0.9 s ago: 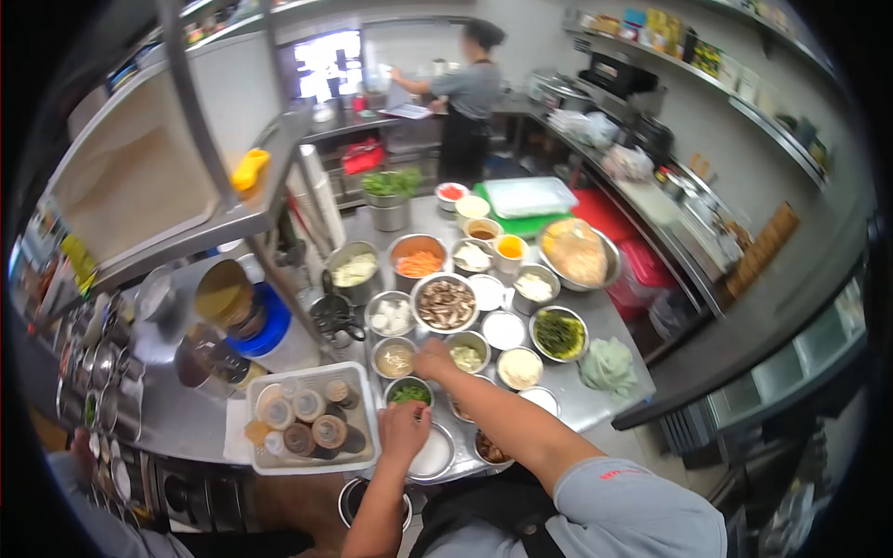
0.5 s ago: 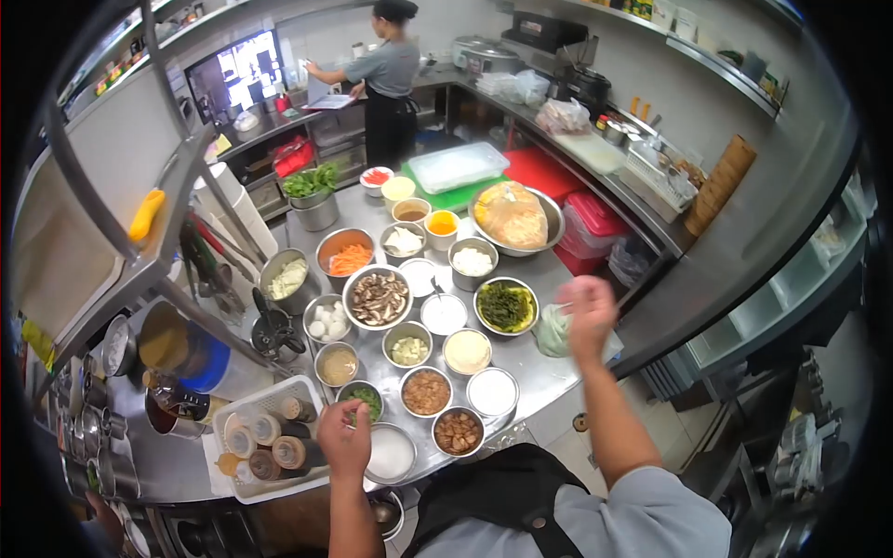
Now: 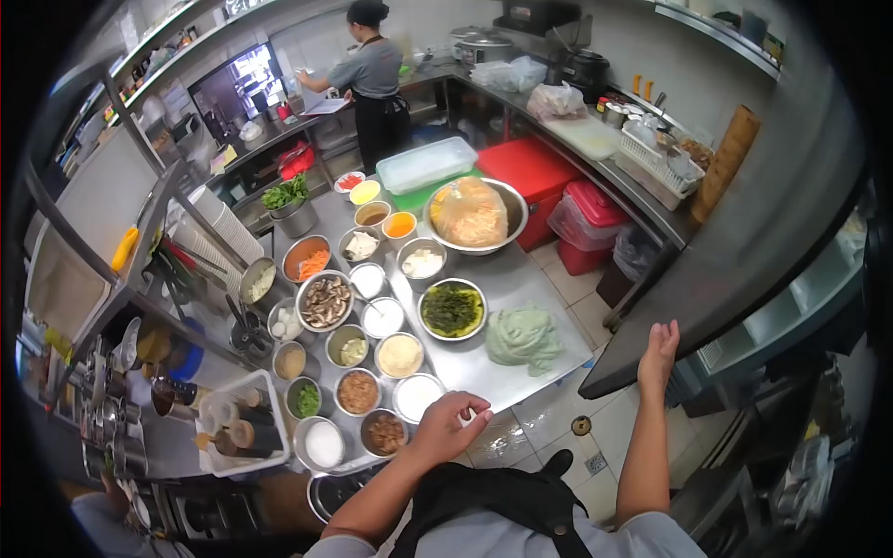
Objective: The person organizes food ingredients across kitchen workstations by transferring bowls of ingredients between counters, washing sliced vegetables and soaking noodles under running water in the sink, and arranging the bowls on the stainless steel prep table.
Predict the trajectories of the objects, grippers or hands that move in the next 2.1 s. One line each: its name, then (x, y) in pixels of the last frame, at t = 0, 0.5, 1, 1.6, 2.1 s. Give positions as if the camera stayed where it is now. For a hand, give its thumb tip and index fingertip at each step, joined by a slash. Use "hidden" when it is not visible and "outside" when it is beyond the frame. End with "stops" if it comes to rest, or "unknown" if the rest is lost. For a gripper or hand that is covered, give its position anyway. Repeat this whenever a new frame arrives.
steel bowl of leafy greens: (452, 310) (452, 310) (451, 307) (468, 322) (355, 371)
stainless steel refrigerator door: (739, 258) (741, 293) (719, 283) (719, 283) hidden
left hand: (487, 412)/(484, 405) (498, 335)/(488, 336) (462, 329)/(461, 334) (451, 355)/(455, 359) (384, 400)/(379, 400)
right hand: (658, 324)/(673, 319) (697, 385)/(714, 357) (681, 385)/(686, 379) (657, 340)/(661, 338) (612, 290)/(612, 289)

